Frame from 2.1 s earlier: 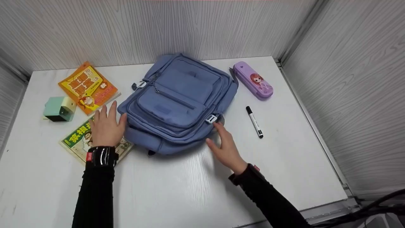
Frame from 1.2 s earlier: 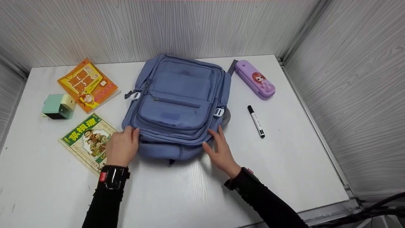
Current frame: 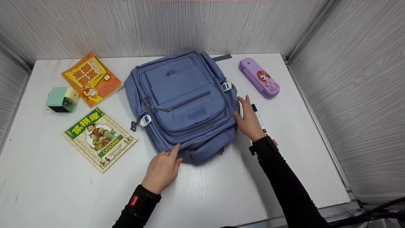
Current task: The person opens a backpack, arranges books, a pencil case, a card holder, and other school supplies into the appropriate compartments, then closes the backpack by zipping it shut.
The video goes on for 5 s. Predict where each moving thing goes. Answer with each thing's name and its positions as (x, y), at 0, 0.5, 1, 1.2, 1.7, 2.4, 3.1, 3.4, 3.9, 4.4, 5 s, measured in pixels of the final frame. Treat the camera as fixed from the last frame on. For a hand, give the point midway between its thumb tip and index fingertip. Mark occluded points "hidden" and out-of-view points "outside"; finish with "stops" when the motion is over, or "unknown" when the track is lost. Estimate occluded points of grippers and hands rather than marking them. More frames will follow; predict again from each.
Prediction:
left hand: (177, 148) (153, 133) (143, 115) (144, 116) (148, 121) (157, 137) (170, 142) (170, 141) (170, 142) (172, 141) (175, 139)
right hand: (233, 103) (213, 130) (194, 149) (195, 148) (203, 142) (227, 120) (233, 111) (200, 133) (178, 150) (177, 147) (186, 147)

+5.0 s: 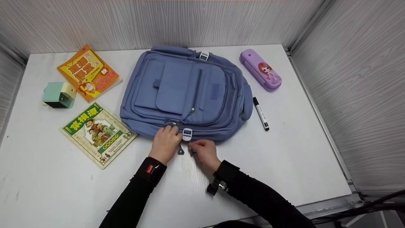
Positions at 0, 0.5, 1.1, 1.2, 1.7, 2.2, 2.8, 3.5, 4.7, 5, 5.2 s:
blue backpack: (185, 94) (185, 94) (181, 93) (181, 93) (180, 94) (180, 93) (180, 95) (182, 100) (186, 103) stops
left hand: (176, 134) (173, 134) (160, 132) (159, 131) (203, 136) (212, 133) (210, 138) (203, 150) (160, 138) (205, 140) (216, 134)
right hand: (187, 142) (215, 143) (234, 134) (234, 134) (226, 135) (224, 137) (225, 133) (243, 111) (246, 113) (245, 115) (244, 115)

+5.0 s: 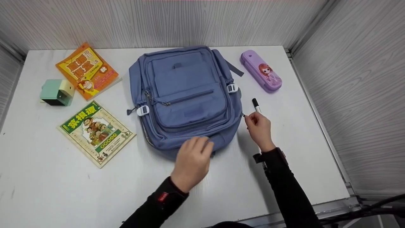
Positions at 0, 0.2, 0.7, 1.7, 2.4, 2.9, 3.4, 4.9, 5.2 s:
left hand: (204, 141) (215, 135) (208, 133) (193, 146) (188, 144) (188, 149) (181, 149) (99, 154) (85, 153)
right hand: (244, 116) (243, 117) (243, 117) (240, 102) (233, 99) (201, 139) (203, 134) (208, 97) (210, 95)

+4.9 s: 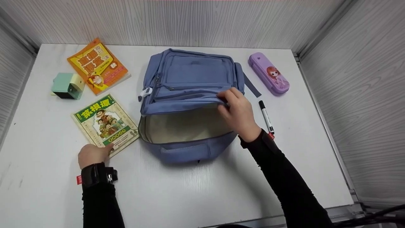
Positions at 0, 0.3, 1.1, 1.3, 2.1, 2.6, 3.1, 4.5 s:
green and cream book: (106, 125) (105, 126) (107, 164) (136, 163) (198, 106) hidden hidden hidden
left hand: (106, 148) (93, 146) (67, 181) (99, 170) (177, 101) unknown
right hand: (218, 97) (220, 95) (221, 90) (221, 88) (221, 88) (221, 90) (221, 88) (222, 95)

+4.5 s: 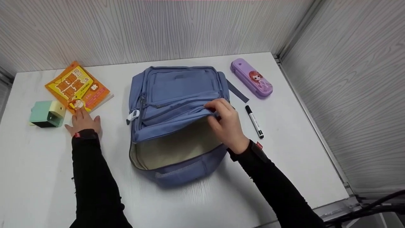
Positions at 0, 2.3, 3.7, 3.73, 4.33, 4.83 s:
orange book: (78, 89) hidden (178, 131) (178, 131) hidden hidden
right hand: (206, 107) (206, 103) (210, 99) (210, 99) (210, 100) (209, 105)

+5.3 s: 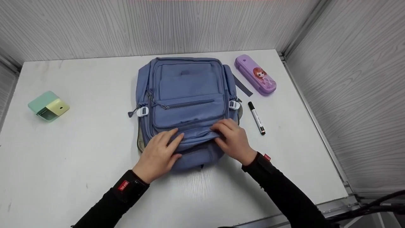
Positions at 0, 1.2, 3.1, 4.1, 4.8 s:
blue backpack: (187, 111) (186, 110) (167, 96) stops
left hand: (181, 140) (188, 153) (200, 139) (194, 138) (161, 149)
right hand: (212, 128) (237, 107) (202, 119) (202, 119) (204, 116)

